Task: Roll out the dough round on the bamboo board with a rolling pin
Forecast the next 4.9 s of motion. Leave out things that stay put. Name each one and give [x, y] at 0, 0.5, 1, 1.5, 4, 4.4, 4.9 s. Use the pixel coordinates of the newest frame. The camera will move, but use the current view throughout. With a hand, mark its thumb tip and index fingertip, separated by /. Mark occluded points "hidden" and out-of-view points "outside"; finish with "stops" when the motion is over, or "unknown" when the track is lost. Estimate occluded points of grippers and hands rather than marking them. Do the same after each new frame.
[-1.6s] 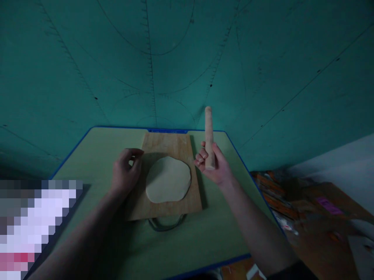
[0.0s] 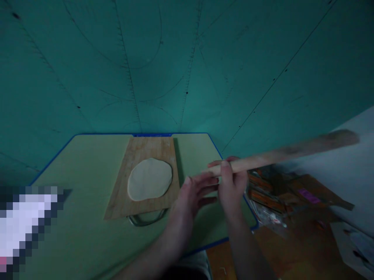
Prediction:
wooden rolling pin: [269, 158] [110, 169] [96, 169] hidden hidden [87, 179] [104, 169]
left hand: [188, 174]/[209, 176] [125, 156]/[125, 157] [108, 161]/[107, 160] unknown
right hand: [223, 161]/[224, 164] [170, 195]/[173, 178] [206, 164]/[209, 154] unknown

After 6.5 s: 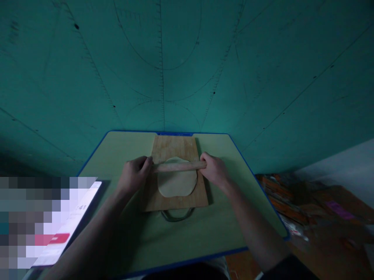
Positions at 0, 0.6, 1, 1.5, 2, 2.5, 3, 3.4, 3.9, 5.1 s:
wooden rolling pin: [176, 167] [177, 168] [177, 172] [175, 175] [174, 172] [176, 177] [174, 164] [177, 177] [175, 177] [174, 164]
left hand: [152, 158]/[150, 170] [153, 159]/[151, 171] [156, 162]/[158, 159] unknown
right hand: [201, 166]/[200, 165] [202, 169]/[198, 166] [200, 162]/[198, 157] [196, 165]/[193, 161] [193, 161]/[192, 153] [192, 169]/[190, 159] [187, 150]/[186, 142] [186, 175]/[184, 161] [182, 175]/[185, 158] [183, 151]/[185, 144]

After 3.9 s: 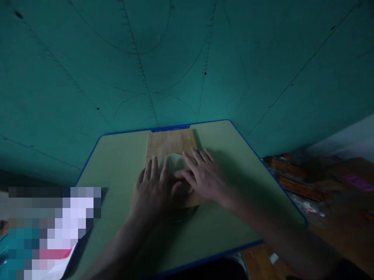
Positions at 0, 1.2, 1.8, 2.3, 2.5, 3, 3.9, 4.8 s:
wooden rolling pin: [174, 176] [173, 161] [173, 165] [172, 166] [174, 155] [174, 175] [172, 173] [181, 161]
left hand: [179, 182]/[167, 161] [173, 150]/[169, 145] [172, 155]/[164, 144] [173, 154]/[164, 143] [170, 140]/[163, 133] [174, 167]/[167, 153] [177, 166]/[172, 151] [192, 147]/[191, 139]
right hand: [181, 173]/[182, 155] [180, 146]/[182, 139] [181, 153]/[183, 140] [180, 152]/[181, 142] [182, 135]/[183, 133] [184, 170]/[183, 156] [182, 187]/[183, 162] [190, 173]/[188, 159]

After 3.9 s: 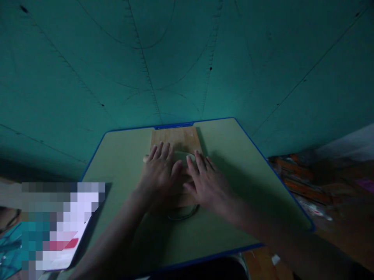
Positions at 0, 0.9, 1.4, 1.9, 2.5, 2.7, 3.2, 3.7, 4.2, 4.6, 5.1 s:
wooden rolling pin: [174, 171] [184, 159] [175, 172] [185, 153] [179, 164] [180, 153] [179, 162] [178, 179] [176, 162] stops
left hand: [180, 164]/[174, 149] [194, 145]/[194, 137] [180, 159]/[182, 145] unknown
right hand: [184, 185]/[185, 160] [193, 171]/[191, 158] [176, 198]/[181, 167] [193, 155]/[202, 142] [188, 156]/[192, 142] [189, 139]/[192, 134] [187, 154]/[190, 142] [197, 186]/[189, 171] [195, 149]/[191, 150] stops

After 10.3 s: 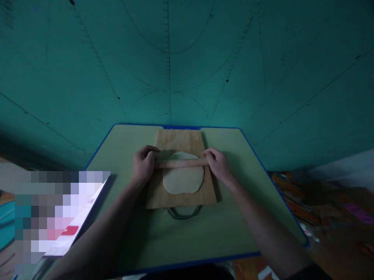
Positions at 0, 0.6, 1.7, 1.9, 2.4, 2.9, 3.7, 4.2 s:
wooden rolling pin: [181, 163] [181, 163] [180, 163] [181, 164] [182, 166] [182, 174] [181, 183] [182, 187]
left hand: [154, 154]/[158, 153] [154, 154]/[158, 153] [154, 154]/[158, 153] [154, 154]/[153, 156] [149, 167]/[150, 166] [149, 178]/[148, 178] [137, 186]/[145, 179] [131, 193]/[145, 180]
right hand: [206, 153]/[201, 156] [206, 152]/[201, 156] [207, 152]/[202, 156] [209, 155]/[206, 159] [209, 164]/[207, 165] [209, 169]/[211, 176] [217, 173]/[213, 176] [220, 181]/[215, 183]

